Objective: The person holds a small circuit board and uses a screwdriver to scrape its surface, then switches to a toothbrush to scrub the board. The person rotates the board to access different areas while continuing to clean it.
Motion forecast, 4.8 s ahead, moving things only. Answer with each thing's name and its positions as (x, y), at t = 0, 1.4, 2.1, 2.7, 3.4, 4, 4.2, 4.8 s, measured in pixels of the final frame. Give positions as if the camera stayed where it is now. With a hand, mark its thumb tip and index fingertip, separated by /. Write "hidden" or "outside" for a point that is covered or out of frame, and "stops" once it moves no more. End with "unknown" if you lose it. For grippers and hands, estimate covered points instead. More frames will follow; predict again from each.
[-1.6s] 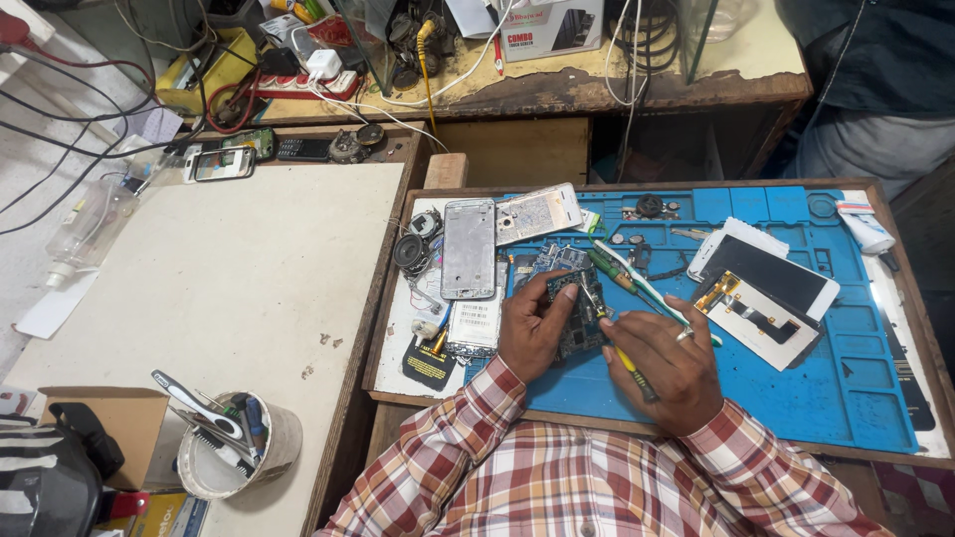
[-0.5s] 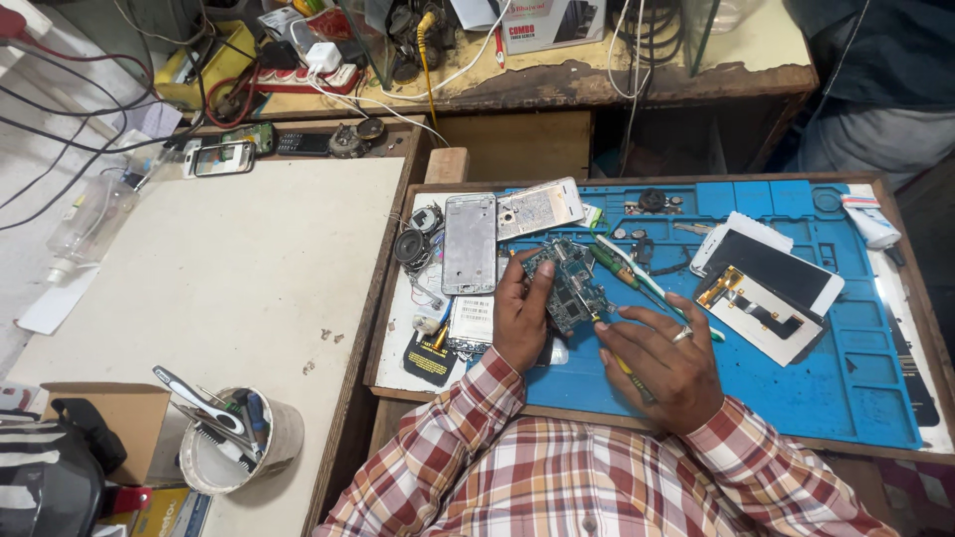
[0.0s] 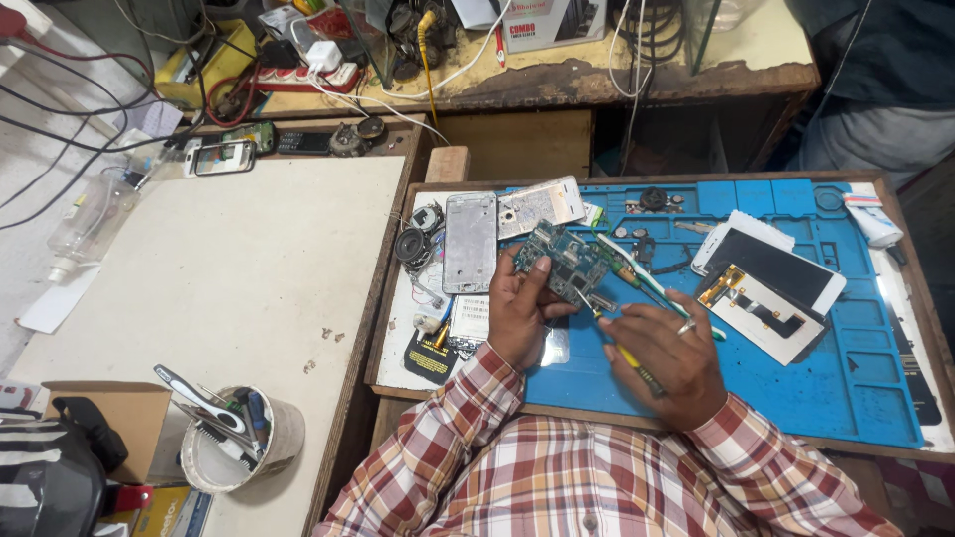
dark teal circuit board: (561, 265) (557, 290) (548, 291) (552, 288) (550, 287) (550, 289) (552, 288) (561, 293)
yellow and black screwdriver: (624, 352) (629, 350) (636, 351) (639, 346) (630, 354) (645, 344) (640, 348) (621, 367)
left hand: (542, 260)/(542, 242) (488, 262)/(588, 248) (468, 260)/(566, 241) (471, 257)/(571, 239) (471, 259)/(571, 243) (474, 260)/(575, 244) (472, 259)/(576, 245) (499, 265)/(594, 253)
right hand: (608, 351)/(602, 326) (613, 350)/(608, 326) (620, 349)/(615, 327) (625, 349)/(619, 325) (614, 356)/(608, 333) (633, 346)/(622, 324) (627, 351)/(619, 330) (606, 369)/(598, 348)

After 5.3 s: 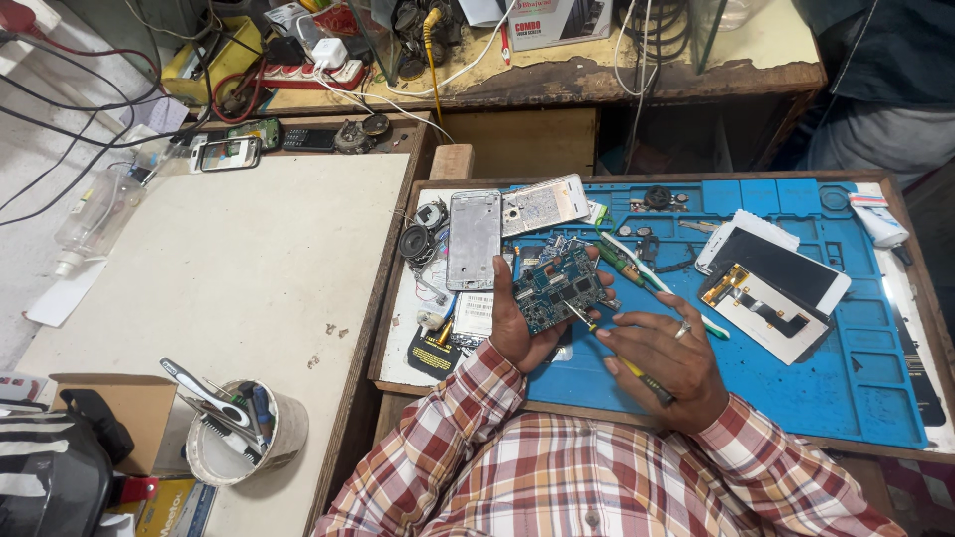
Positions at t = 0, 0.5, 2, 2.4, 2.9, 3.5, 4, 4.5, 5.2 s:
left hand: (488, 261)/(589, 251) (491, 262)/(593, 257) (503, 263)/(595, 264) (496, 258)/(589, 257) (491, 253)/(586, 253) (489, 253)/(595, 255) (493, 257)/(597, 261) (493, 257)/(594, 256) (529, 292)/(597, 262)
right hand: (609, 362)/(600, 338) (607, 364)/(598, 340) (598, 377)/(586, 354) (606, 364)/(592, 341) (610, 363)/(598, 336) (603, 365)/(593, 341) (609, 361)/(600, 337) stops

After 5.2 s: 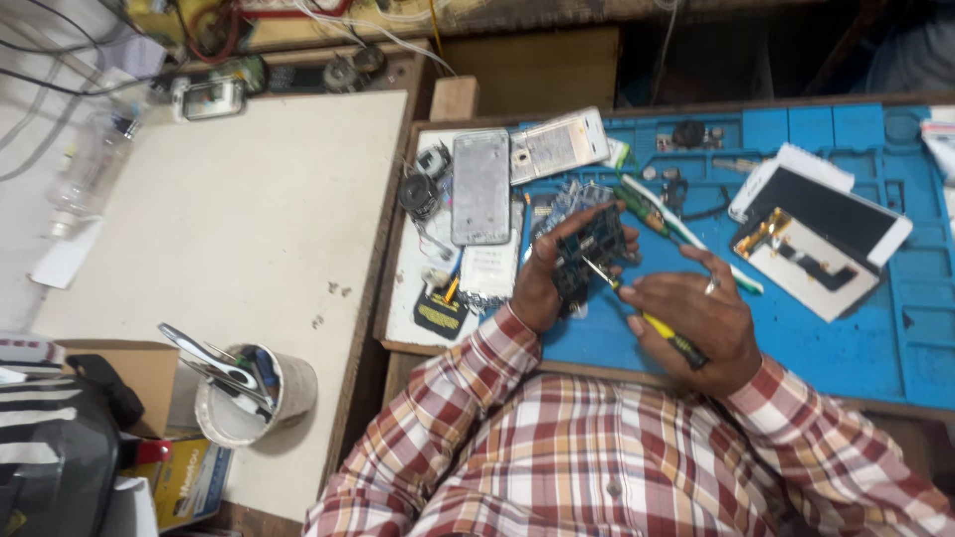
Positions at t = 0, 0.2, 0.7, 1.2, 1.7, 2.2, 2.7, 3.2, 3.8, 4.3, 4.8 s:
dark teal circuit board: (588, 252) (586, 250) (573, 242) (566, 242) (572, 246) (569, 240) stops
left hand: (539, 244)/(616, 206) (542, 247)/(608, 200) (523, 224)/(596, 190) (494, 207)/(604, 199) (502, 211)/(611, 207) (487, 208)/(604, 197) (490, 203)/(603, 190) (479, 203)/(598, 189) (477, 206)/(599, 194) (476, 208)/(598, 194) (496, 201)/(600, 196)
right hand: (634, 319)/(625, 297) (632, 318)/(620, 293) (618, 323)/(605, 296) (626, 318)/(610, 291) (628, 313)/(616, 284) (624, 321)/(614, 297) (621, 316)/(610, 291) (642, 307)/(627, 283) (631, 316)/(620, 284) (634, 311)/(626, 282) (635, 314)/(619, 289)

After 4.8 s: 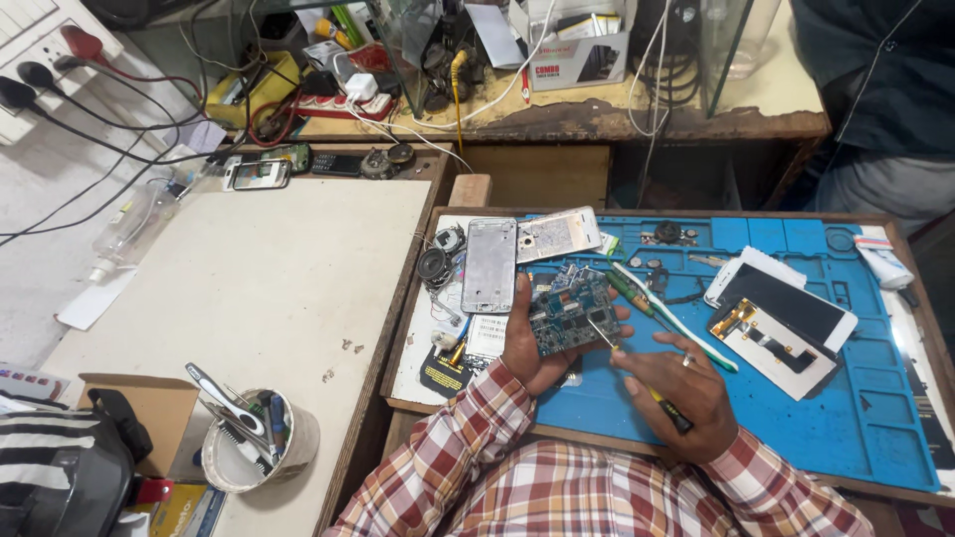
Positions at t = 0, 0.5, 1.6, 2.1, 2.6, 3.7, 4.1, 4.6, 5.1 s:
dark teal circuit board: (571, 316) (610, 335) (630, 338) (645, 337) (642, 332) (615, 302) (583, 288) (594, 298) (583, 293)
yellow and black screwdriver: (645, 385) (670, 342) (693, 344) (710, 346) (705, 344) (707, 335) (670, 357) (671, 357) (663, 360)
left hand: (514, 277)/(603, 280) (600, 323)/(619, 314) unknown
right hand: (634, 386)/(619, 361) (655, 346)/(648, 329) (670, 341)/(663, 345) (690, 342)/(677, 344) (686, 333)/(670, 337) (690, 333)/(679, 316) (661, 364)/(657, 326) (658, 358)/(653, 330) (649, 360)/(643, 334)

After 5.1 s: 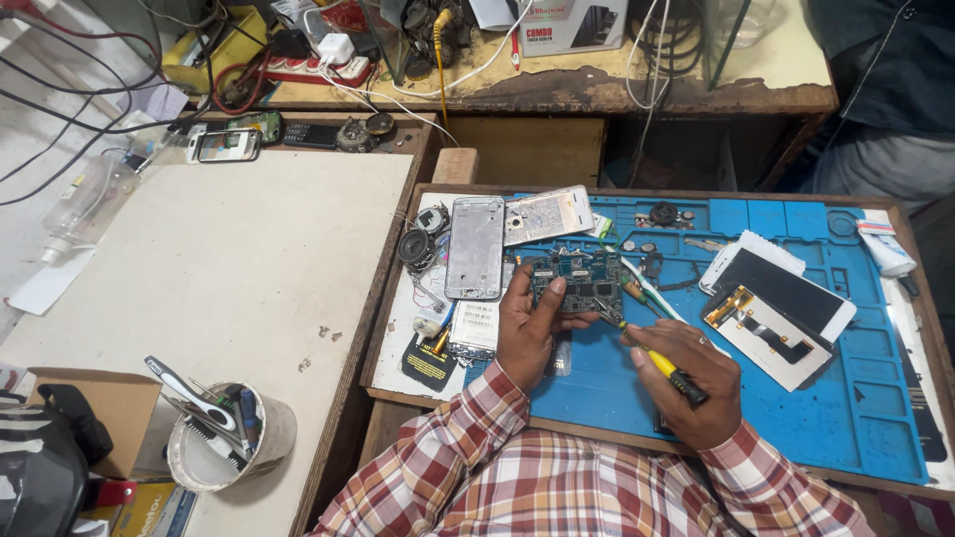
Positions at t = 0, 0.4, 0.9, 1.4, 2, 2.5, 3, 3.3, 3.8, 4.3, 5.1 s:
dark teal circuit board: (571, 283) (578, 286) (583, 285) (590, 291) (597, 297) (591, 297) (597, 298) (597, 297) (586, 293) (573, 288) (576, 294)
yellow and black screwdriver: (654, 357) (650, 362) (656, 360) (658, 358) (681, 346) (673, 351) (681, 345) (705, 328) (673, 343) (655, 361) (659, 353)
left hand: (558, 280)/(565, 263) (572, 289)/(574, 272) (572, 292)/(577, 272) (581, 301)/(587, 279) (590, 306)/(597, 290) (585, 304)/(590, 288) (589, 308)/(596, 291) (591, 310)/(597, 294) (583, 300)/(582, 284) (573, 290)/(568, 269) (564, 287)/(569, 271)
right hand: (639, 356)/(634, 329) (636, 362)/(627, 338) (640, 358)/(633, 334) (643, 356)/(634, 337) (665, 340)/(656, 323) (659, 348)/(651, 328) (666, 340)/(654, 323) (696, 322)/(674, 315) (661, 345)/(650, 327) (639, 360)/(632, 341) (644, 355)/(637, 336)

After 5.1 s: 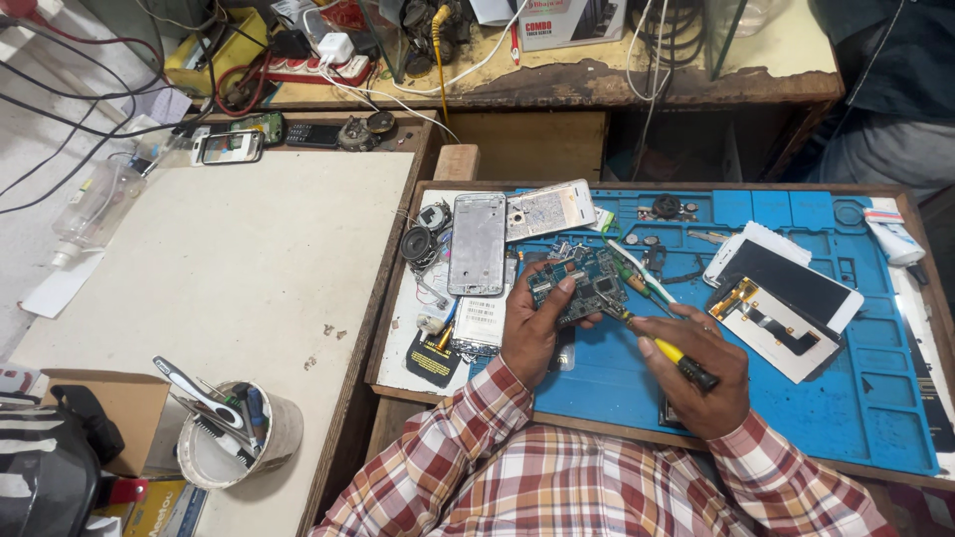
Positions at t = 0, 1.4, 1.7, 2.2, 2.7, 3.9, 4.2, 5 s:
yellow and black screwdriver: (661, 345) hidden (648, 432) (686, 341) (677, 337) (672, 336) (667, 338) (663, 343)
left hand: (565, 279)/(570, 264) (580, 291)/(555, 247) (576, 289)/(560, 251) (545, 268)/(562, 251) (544, 271)/(565, 251) (572, 284)/(564, 250) (582, 292)/(570, 253) (579, 289)/(567, 252)
right hand: (647, 346)/(639, 327) outside/(579, 513) (640, 426)/(625, 385) (673, 337)/(664, 309) (660, 341)/(662, 314) (658, 340)/(654, 317) (652, 341)/(651, 316) (650, 345)/(647, 321)

